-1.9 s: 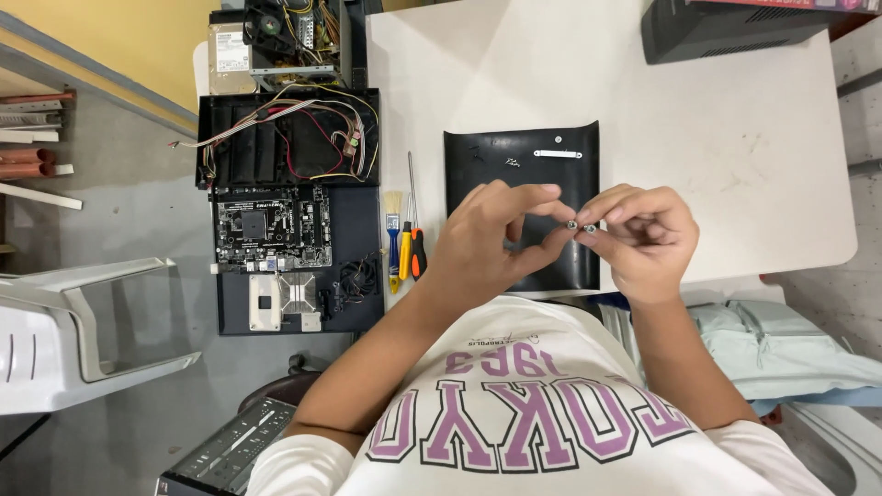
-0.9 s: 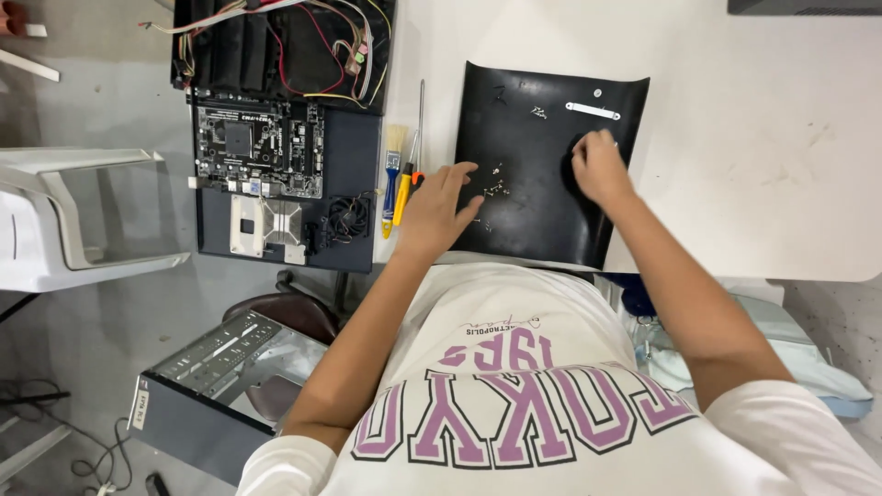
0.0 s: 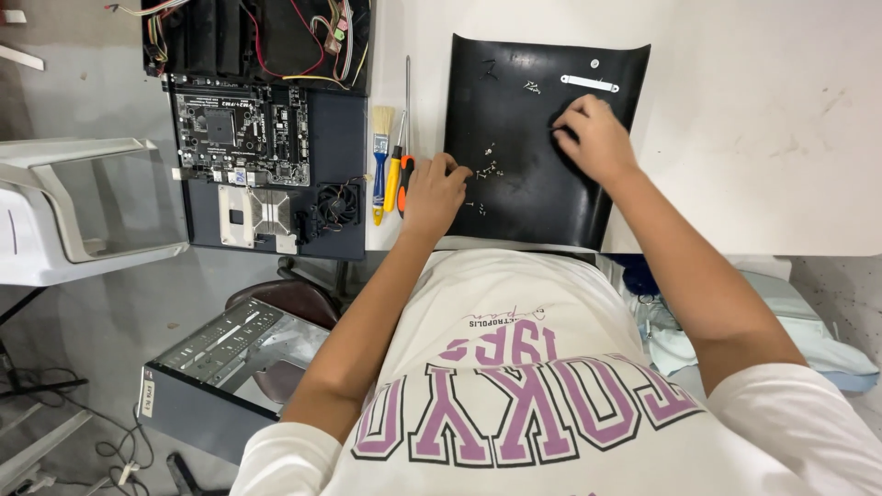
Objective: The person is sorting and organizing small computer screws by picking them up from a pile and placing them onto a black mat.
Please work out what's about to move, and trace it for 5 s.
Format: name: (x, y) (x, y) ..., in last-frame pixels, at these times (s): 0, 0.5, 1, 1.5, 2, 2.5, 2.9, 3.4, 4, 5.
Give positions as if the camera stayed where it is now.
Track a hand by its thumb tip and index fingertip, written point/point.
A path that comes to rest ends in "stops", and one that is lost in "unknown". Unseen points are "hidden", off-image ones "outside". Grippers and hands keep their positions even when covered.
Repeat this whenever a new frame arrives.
bunch of brass screws: hidden hidden hidden (493, 155) (521, 168) (462, 177) (429, 182) hidden hidden (439, 207)
left hand: (461, 184)/(464, 173) (478, 167)/(480, 170) (469, 173)/(473, 173) (488, 159)/(489, 149) (512, 173)/(513, 156) (461, 159)/(476, 170) (434, 159)/(453, 170) (440, 198)/(459, 197) (463, 197)/(475, 221) (437, 182)/(469, 188)
right hand: (560, 136)/(560, 130) (504, 173)/(500, 165) (490, 181)/(493, 167) (501, 162)/(499, 151) (533, 165)/(543, 142) (502, 169)/(500, 160) (487, 165)/(486, 156) (492, 175)/(496, 172) (465, 192)/(472, 177) (478, 171)/(478, 170)

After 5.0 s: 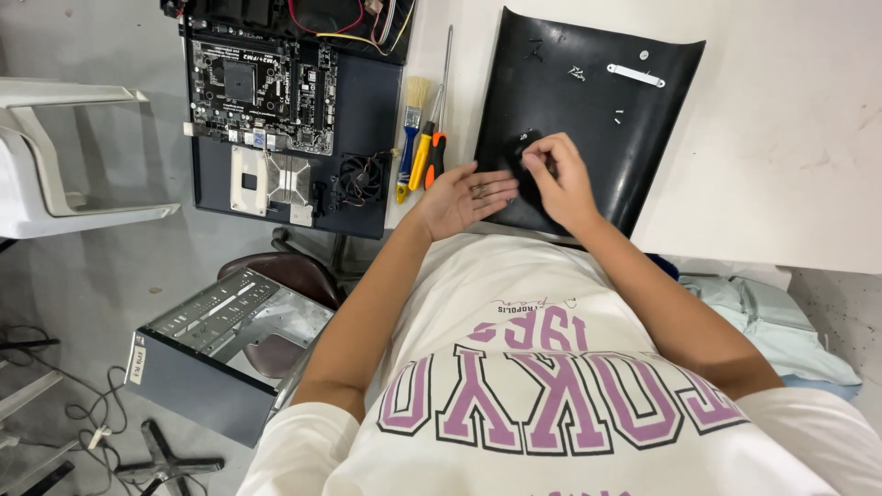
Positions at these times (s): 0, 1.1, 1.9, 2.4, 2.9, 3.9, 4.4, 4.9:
bunch of brass screws: (477, 192) hidden hidden hidden hidden hidden (538, 104) (538, 104)
left hand: (479, 164)/(510, 174) (579, 192)/(581, 182) (463, 172)/(466, 163) (465, 159)/(469, 152) (483, 156)/(487, 153) (483, 178)/(483, 175) (496, 181)/(496, 176) (503, 183)/(516, 156)
right hand: (526, 157)/(525, 156) (563, 155)/(549, 156) (535, 101)/(529, 106) (533, 98)/(525, 95) (537, 100)/(530, 95) (533, 113)/(531, 104) (569, 139)/(562, 130) (580, 209)/(580, 208)

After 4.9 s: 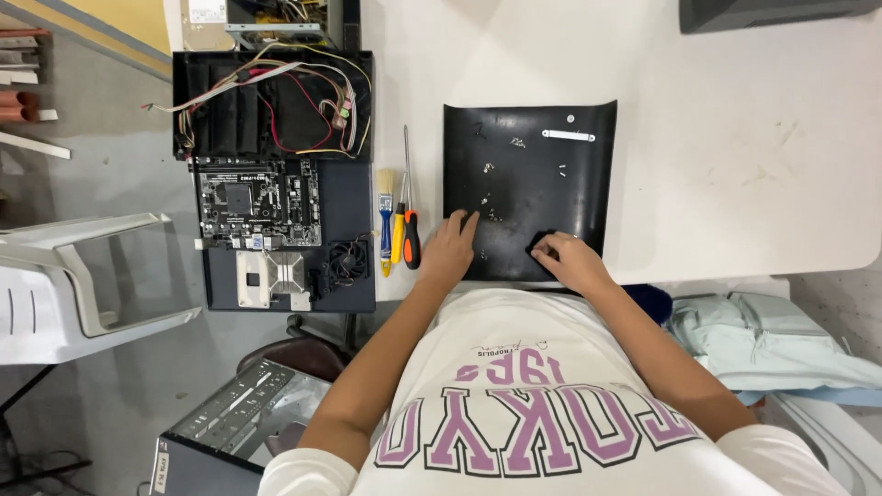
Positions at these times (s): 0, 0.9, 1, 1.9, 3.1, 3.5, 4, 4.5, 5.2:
left hand: (467, 240)/(473, 216) (481, 227)/(489, 216) (483, 226)/(485, 219) (461, 237)/(465, 229) (466, 252)/(469, 247) (464, 259)/(467, 253) (461, 254)/(464, 249) (465, 253)/(467, 248) (504, 228)/(500, 223)
right hand: (535, 252)/(537, 250) (499, 230)/(498, 221) (500, 228)/(497, 222) (498, 224)/(493, 215) (483, 268)/(481, 260) (483, 261)/(482, 258) (480, 263)/(480, 258) (530, 168)/(527, 163) (579, 181)/(577, 177)

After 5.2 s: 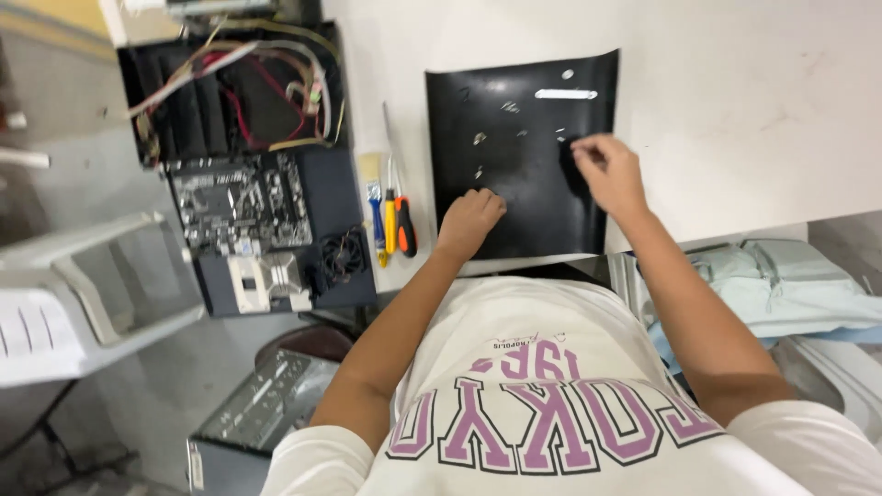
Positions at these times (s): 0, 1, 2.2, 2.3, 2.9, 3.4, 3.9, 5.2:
handful of metal screws: hidden hidden (572, 225) (595, 250) (661, 319) (654, 386) (628, 380) (567, 314)
left hand: (501, 208)/(496, 203) (368, 167)/(373, 163) (488, 231)/(496, 221) (516, 260)/(528, 244) (565, 360)/(617, 362) (604, 408)/(617, 392) (610, 402)/(616, 372) (526, 323)/(518, 304)
right hand: (578, 151)/(575, 146) (498, 190)/(494, 183) (638, 144)/(511, 180) (681, 157)/(516, 208) (819, 227)/(589, 258) (854, 339)/(586, 298) (769, 307)/(546, 301) (725, 245)/(510, 223)

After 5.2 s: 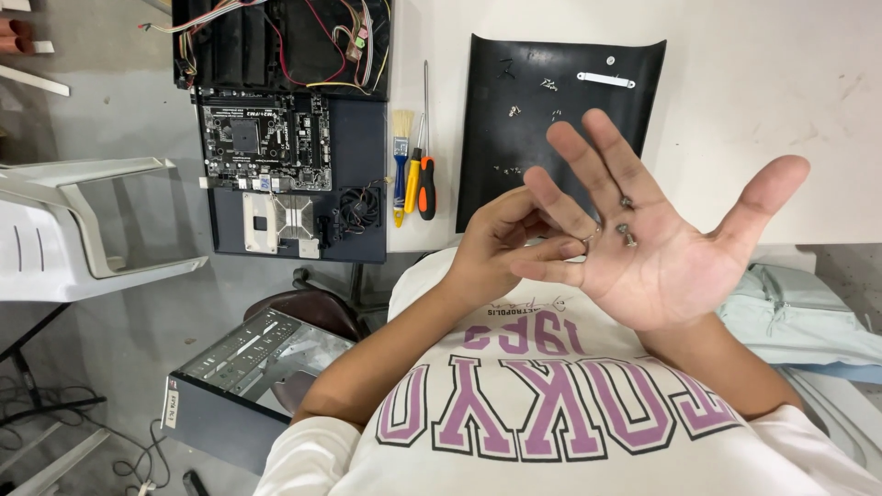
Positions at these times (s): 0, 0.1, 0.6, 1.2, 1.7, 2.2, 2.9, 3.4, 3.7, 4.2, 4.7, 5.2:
handful of metal screws: (626, 227) (627, 227) (628, 244) (638, 244) hidden hidden hidden (638, 204) hidden hidden hidden hidden
left hand: (574, 245)/(568, 227) (574, 244)/(572, 222) (615, 210)/(619, 204) (630, 207)/(634, 225) (614, 213)/(630, 228) (567, 212)/(584, 230) (624, 220)/(628, 194) (606, 223)/(626, 211) (595, 187)/(602, 167) (466, 180)/(475, 171) (479, 178)/(487, 173) (502, 191)/(501, 203)
right hand: (803, 164)/(590, 119) (803, 162)/(594, 118) (776, 154)/(562, 151) (756, 149)/(567, 152) (727, 137)/(544, 153) (647, 148)/(532, 159) (651, 191)/(638, 198) (721, 150)/(598, 137) (633, 159)/(612, 168) (561, 198)/(557, 204) (551, 180)/(559, 188) (523, 162)/(524, 175)

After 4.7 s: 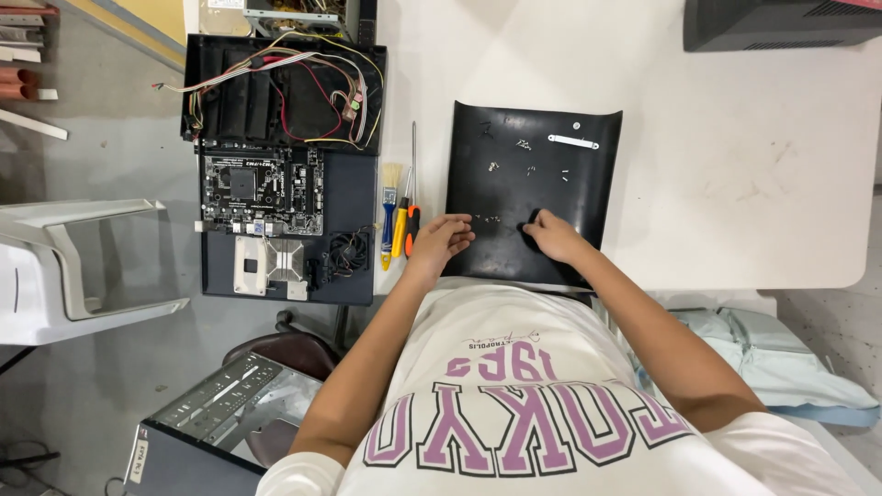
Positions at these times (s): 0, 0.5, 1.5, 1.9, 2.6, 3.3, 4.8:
hex-head screw: hidden hidden hidden hidden (494, 219) (566, 191) (589, 218)
left hand: (462, 224)/(470, 219) (484, 235)/(483, 246) (493, 243)/(478, 253) (476, 253)/(466, 264) (466, 235)/(471, 250) (511, 216)/(508, 192) (575, 220)/(583, 202)
right hand: (528, 226)/(536, 233) (503, 209)/(505, 221) (506, 226)/(515, 228) (497, 204)/(490, 205) (498, 222)/(498, 216) (566, 199)/(572, 184) (585, 223)/(597, 214)

